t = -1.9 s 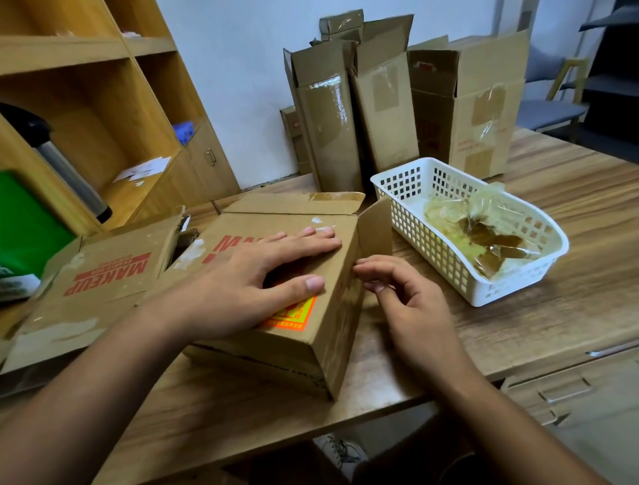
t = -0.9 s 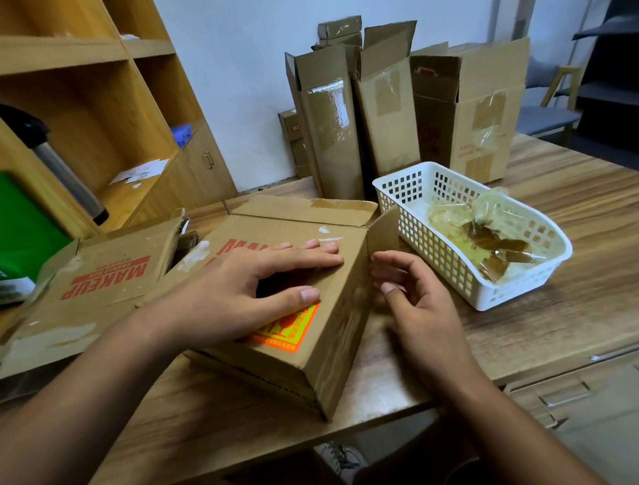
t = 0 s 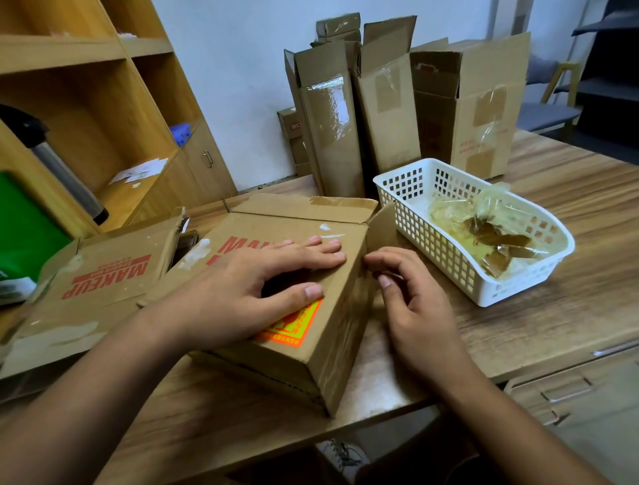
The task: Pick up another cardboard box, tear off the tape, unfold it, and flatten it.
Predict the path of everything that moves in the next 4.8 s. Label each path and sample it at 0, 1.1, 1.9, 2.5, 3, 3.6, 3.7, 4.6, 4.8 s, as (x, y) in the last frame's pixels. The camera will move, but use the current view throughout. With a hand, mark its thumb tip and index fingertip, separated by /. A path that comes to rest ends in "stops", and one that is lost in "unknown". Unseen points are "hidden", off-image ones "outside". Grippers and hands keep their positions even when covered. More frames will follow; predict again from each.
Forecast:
small strip of packing tape: hidden hidden hidden (365, 289) (365, 282) (371, 355) (388, 347) (371, 352) (378, 340)
left hand: (321, 287)/(348, 249) (323, 286)/(343, 254) (320, 289)/(344, 254) (322, 286)/(344, 254) (322, 285)/(344, 253) (319, 286)/(344, 252) (320, 287)/(344, 252) (321, 272)/(341, 241) (322, 270)/(340, 240)
right hand: (383, 278)/(365, 260) (382, 280)/(371, 263) (367, 281)/(372, 264) (366, 284)/(369, 272) (367, 285)/(366, 266) (379, 356)/(383, 366) (392, 337)/(396, 343) (377, 352)/(388, 336) (349, 342)/(350, 307)

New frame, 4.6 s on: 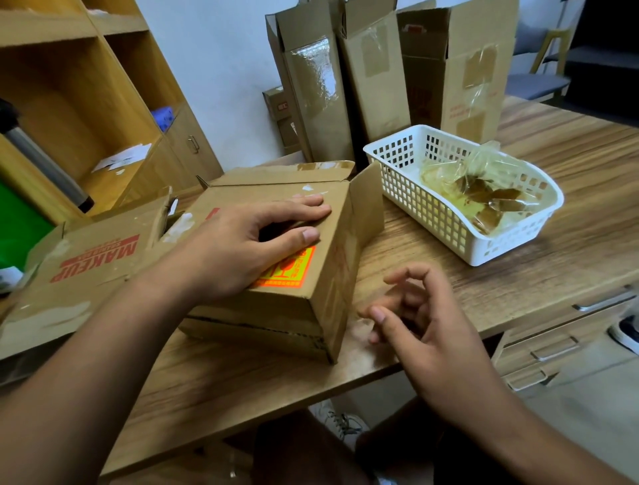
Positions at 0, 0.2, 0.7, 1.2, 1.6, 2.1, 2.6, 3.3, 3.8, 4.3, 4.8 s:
cardboard MAKEUP box with orange sticker: (280, 252) (278, 250) (271, 249) (256, 247) (255, 247) (253, 245) (256, 244) (249, 242) (249, 243) (241, 245) (241, 247)
small strip of packing tape: (366, 309) (373, 299) (352, 340) (352, 296) (350, 293) (356, 307) (361, 268) (313, 348) (376, 273) (468, 167) (483, 190)
left hand: (313, 233)/(332, 203) (314, 231)/(331, 202) (318, 226)/(330, 200) (318, 207)/(324, 185) (318, 201)/(323, 183) (319, 197)/(322, 180) (323, 229)/(325, 194) (320, 232)/(312, 178) (315, 243)/(306, 184) (307, 252)/(299, 185) (306, 249)/(300, 182)
right hand: (372, 310)/(382, 291) (345, 303)/(344, 269) (357, 352)/(361, 361) (358, 299)/(376, 304) (373, 301)/(353, 281) (352, 324)/(361, 298) (359, 274)/(354, 261) (326, 357)/(318, 354) (366, 280)/(372, 269) (445, 150)/(433, 153) (462, 195)/(465, 173)

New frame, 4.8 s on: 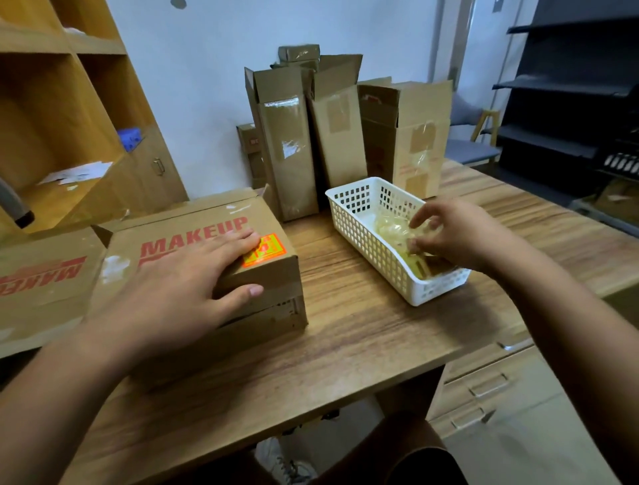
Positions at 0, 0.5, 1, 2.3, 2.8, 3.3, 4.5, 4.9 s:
small strip of packing tape: (421, 240) (439, 200) (446, 217) stops
long strip of clear packing tape: (250, 316) (250, 316) (250, 316) (247, 319) (249, 318) (255, 317) (263, 320) (266, 315)
left hand: (262, 284)/(262, 221) (262, 278)/(264, 220) (270, 270)/(268, 224) (263, 269)/(267, 230) stops
right hand: (405, 243)/(407, 224) (412, 210)/(415, 191) (305, 314)/(286, 300) (286, 321)/(294, 314) (280, 318)/(283, 330) (276, 322)/(275, 331) (258, 336)/(262, 353) (257, 323)/(265, 333)

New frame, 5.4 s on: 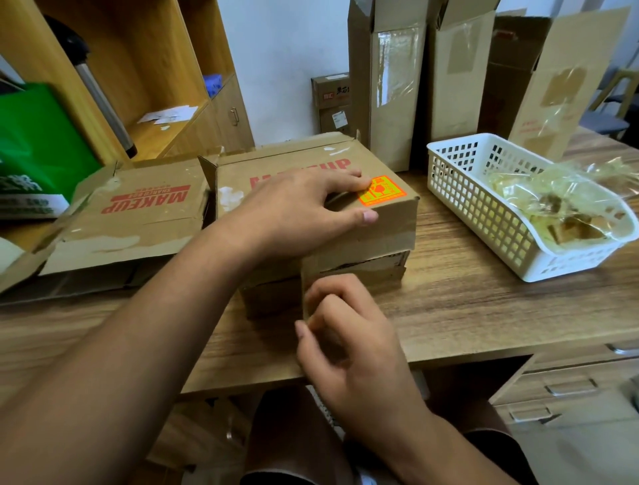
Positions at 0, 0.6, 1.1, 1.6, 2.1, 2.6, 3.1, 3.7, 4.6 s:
long strip of clear packing tape: (308, 290) (328, 264) (300, 301) (305, 289) (360, 274) (369, 289) (388, 275) (388, 300) (358, 296)
left hand: (379, 209)/(376, 171) (341, 226)/(360, 180) (341, 231)/(356, 175) (342, 223)/(346, 191) (347, 213)/(362, 187) (355, 216)/(364, 180) (374, 224)/(385, 175) (389, 219)/(392, 170) (394, 223)/(381, 179)
right hand: (301, 317)/(312, 329) (325, 278)/(333, 237) (316, 320)/(305, 314) (313, 299)/(309, 284) (374, 289)/(359, 275) (358, 309)/(377, 299) (407, 291)/(385, 271) (390, 319)/(379, 287) (364, 318)/(353, 324)

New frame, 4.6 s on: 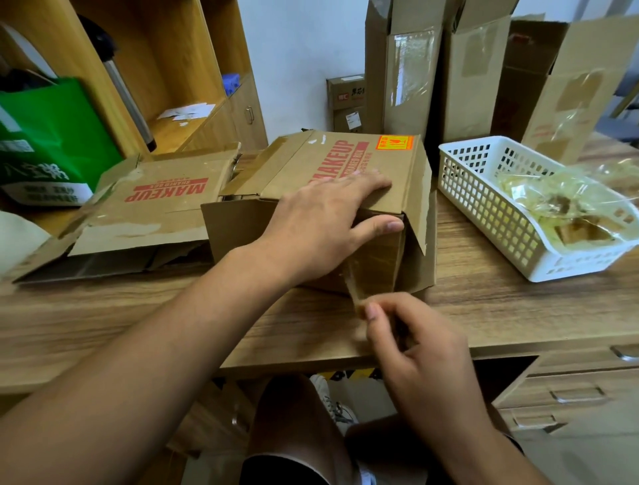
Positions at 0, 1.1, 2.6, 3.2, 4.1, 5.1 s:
long strip of clear packing tape: (363, 285) (339, 280) (309, 286) (305, 313) (548, 145) (574, 199)
left hand: (401, 217)/(391, 176) (372, 220)/(383, 186) (349, 217)/(365, 177) (351, 221)/(367, 178) (360, 217)/(375, 182) (347, 222)/(365, 177)
right hand: (369, 305)/(358, 311) (343, 306)/(331, 287) (312, 336)/(309, 334) (310, 335)/(316, 308) (514, 158)/(536, 141) (541, 211)/(570, 183)

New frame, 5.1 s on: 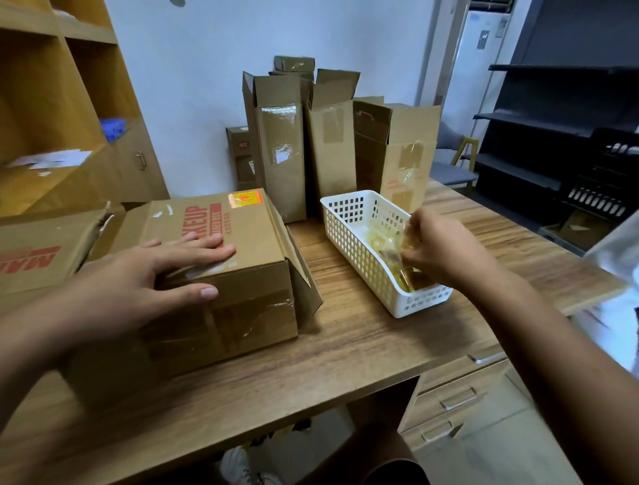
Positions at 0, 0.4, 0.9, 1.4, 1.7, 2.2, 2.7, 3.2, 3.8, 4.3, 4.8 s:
cardboard MAKEUP box with orange sticker: (195, 275) (194, 277) (193, 277) (199, 281) (210, 279) (215, 281) (212, 267) (215, 269) (215, 264) (217, 276) (217, 277)
white plastic basket: (384, 253) (400, 255) stops
left hand: (209, 293)/(233, 242) (206, 294)/(232, 240) (208, 292)/(230, 241) (207, 307)/(238, 257) (186, 313)/(233, 259) (128, 305)/(179, 277) (172, 342)/(184, 269) (181, 337)/(184, 270) (149, 294)/(172, 262) (141, 274)/(166, 252) (137, 265)/(160, 246)
right hand: (393, 254)/(409, 231) (389, 255)/(415, 222) (398, 249)/(397, 229) (401, 219)/(398, 196) (381, 222)/(370, 187) (302, 310)/(266, 229) (292, 318)/(268, 242) (286, 305)/(273, 255) (277, 360)/(265, 315) (265, 401)/(264, 353) (203, 377)/(216, 301)

